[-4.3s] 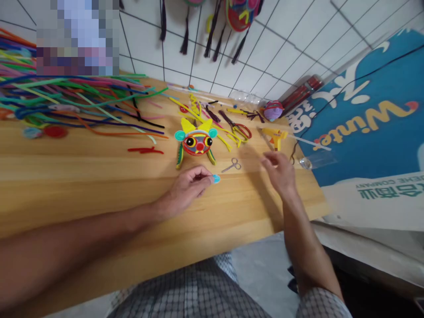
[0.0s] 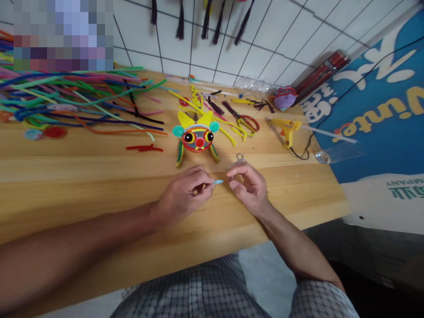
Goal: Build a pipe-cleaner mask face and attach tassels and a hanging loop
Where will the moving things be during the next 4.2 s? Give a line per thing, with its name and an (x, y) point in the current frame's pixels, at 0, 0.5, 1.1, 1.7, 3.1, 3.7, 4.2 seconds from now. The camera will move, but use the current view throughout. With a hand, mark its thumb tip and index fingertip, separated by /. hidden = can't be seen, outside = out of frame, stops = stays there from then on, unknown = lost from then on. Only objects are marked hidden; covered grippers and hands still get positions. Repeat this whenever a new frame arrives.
right hand: (230, 181)/(227, 178) (221, 179)/(223, 184) (221, 179)/(223, 176) (221, 178)/(223, 174) (221, 176)/(222, 172) (225, 173)/(225, 170) (218, 177)/(221, 183)

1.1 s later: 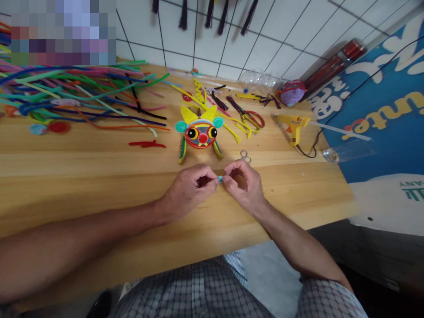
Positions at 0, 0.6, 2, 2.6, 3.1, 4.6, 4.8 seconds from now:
right hand: (225, 177)/(226, 173) (225, 176)/(226, 172) (224, 174)/(225, 169) (228, 171)/(229, 168) (221, 175)/(224, 181) (230, 167)/(231, 172) (233, 164)/(237, 166)

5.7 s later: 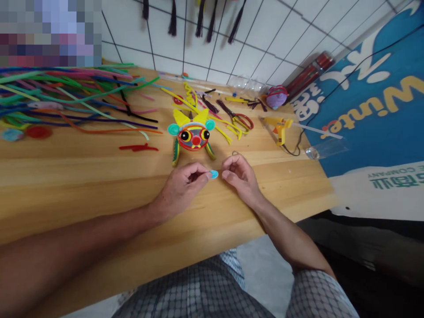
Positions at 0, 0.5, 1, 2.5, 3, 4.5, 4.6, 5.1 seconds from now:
small light-blue pipe-cleaner coil: (214, 175) (220, 181) stops
left hand: (212, 175)/(210, 181) (212, 182)/(216, 185) (213, 183)/(219, 185) (213, 181)/(215, 187) stops
right hand: (220, 172)/(225, 170) (220, 182)/(222, 185) (221, 183)/(222, 186) (220, 187)/(218, 180) (220, 185)/(220, 181) stops

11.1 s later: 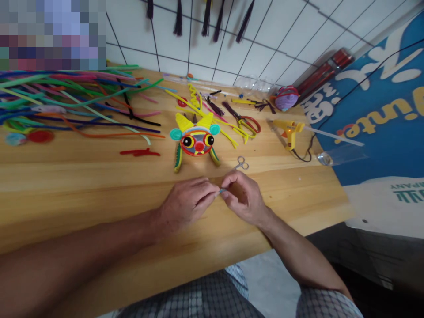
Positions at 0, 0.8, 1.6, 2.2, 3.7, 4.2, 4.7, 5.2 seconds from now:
right hand: (224, 192)/(224, 190) (224, 192)/(223, 188) (232, 174)/(232, 175) (222, 189)/(221, 191) (225, 188)/(222, 188) (222, 188)/(222, 190) (224, 186)/(223, 184) (221, 188)/(221, 191)

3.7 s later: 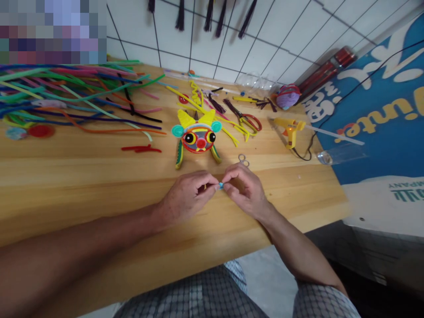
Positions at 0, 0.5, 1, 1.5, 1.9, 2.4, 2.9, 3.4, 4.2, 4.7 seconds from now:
right hand: (226, 185)/(224, 185) (223, 185)/(223, 187) (225, 183)/(224, 181) (222, 185)/(222, 188) (226, 175)/(225, 177) (229, 174)/(232, 175) (235, 172)/(235, 179) (227, 178)/(226, 180) (232, 173)/(232, 173) (222, 181)/(220, 179)

